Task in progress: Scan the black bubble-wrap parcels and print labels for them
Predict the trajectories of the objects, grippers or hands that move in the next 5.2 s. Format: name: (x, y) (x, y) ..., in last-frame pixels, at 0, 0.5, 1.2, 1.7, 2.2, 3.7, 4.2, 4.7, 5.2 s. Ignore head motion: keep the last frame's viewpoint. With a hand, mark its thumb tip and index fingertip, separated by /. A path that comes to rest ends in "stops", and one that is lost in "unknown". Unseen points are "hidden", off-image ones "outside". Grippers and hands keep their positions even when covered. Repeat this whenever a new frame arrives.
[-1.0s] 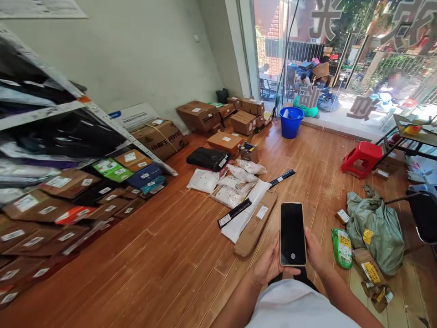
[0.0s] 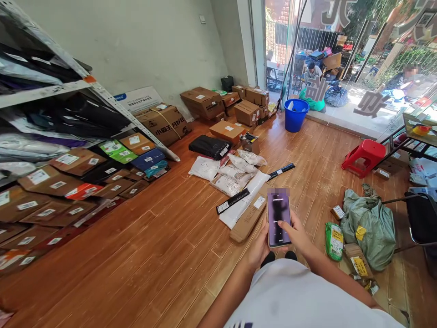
smartphone: (279, 218) (286, 217) (293, 221) (294, 223) (293, 222) (291, 221) (295, 220) (304, 216) (311, 209)
right hand: (276, 224)/(276, 213) (286, 224)/(283, 209) (297, 254)/(294, 225) (296, 249)/(293, 228) (295, 242)/(290, 223) (296, 235)/(289, 218) (301, 225)/(293, 217) (313, 208)/(300, 214) (320, 196)/(306, 204)

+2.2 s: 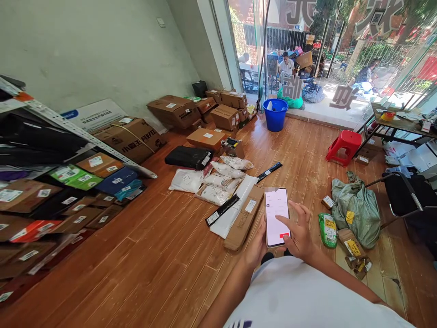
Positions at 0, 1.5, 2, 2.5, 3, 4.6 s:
smartphone: (277, 217) (276, 216) (280, 215) (288, 210) (295, 202) (268, 173)
left hand: (265, 219)/(273, 207) (277, 226)/(272, 207) (274, 240)/(276, 205) (283, 220)/(282, 199) (291, 208)/(291, 196) unknown
right hand: (280, 236)/(274, 219) (282, 229)/(274, 215) (285, 219)/(278, 213) (295, 200)/(285, 208) (302, 188)/(291, 199) (268, 169)/(265, 173)

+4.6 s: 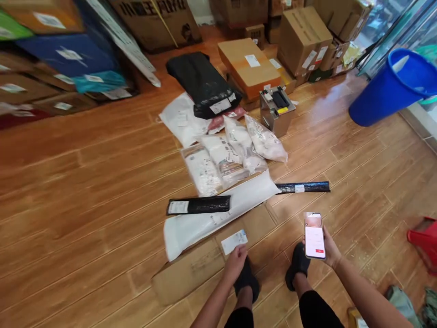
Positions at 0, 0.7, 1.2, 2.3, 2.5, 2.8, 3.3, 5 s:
smartphone: (314, 235) (304, 221) (299, 201) (299, 202) (299, 202) (299, 202) (300, 203) (295, 219)
short black bubble-wrap parcel: (199, 205) (199, 205) (199, 205) (199, 205) (199, 205) (199, 205) (199, 205) (217, 199)
right hand: (318, 223)/(308, 231) (307, 215)/(297, 218) (305, 199)/(297, 197) (296, 212)/(299, 200) (296, 213)/(299, 200) (296, 213)/(299, 200) (297, 213)/(299, 199) (298, 224)/(295, 211)

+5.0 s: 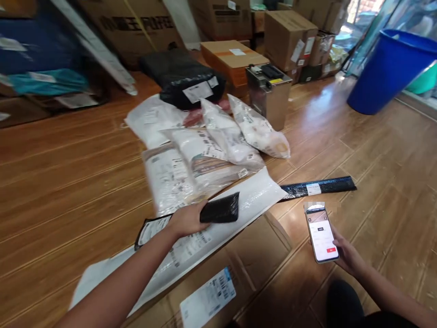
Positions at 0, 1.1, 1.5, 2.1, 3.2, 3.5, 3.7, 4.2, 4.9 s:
smartphone: (321, 232) (353, 221) (352, 234) (355, 234) (369, 228) (370, 227) (363, 224) (333, 220) (335, 225)
short black bubble-wrap parcel: (189, 219) (324, 203) (345, 209) (344, 198) (324, 167) (332, 187) stops
left hand: (215, 215)/(216, 201) (291, 215)/(292, 206) (309, 213)/(309, 214) (315, 207)/(316, 208) (323, 174)/(328, 172) (325, 194)/(330, 199) (322, 191)/(330, 193) (309, 230)/(305, 226) (312, 239)/(305, 235)
right hand: (330, 240)/(317, 219) (360, 229)/(354, 214) (358, 243)/(350, 225) (361, 243)/(354, 226) (376, 233)/(368, 222) (375, 233)/(368, 222) (368, 229)/(360, 219) (341, 221)/(331, 216) (342, 226)/(332, 219)

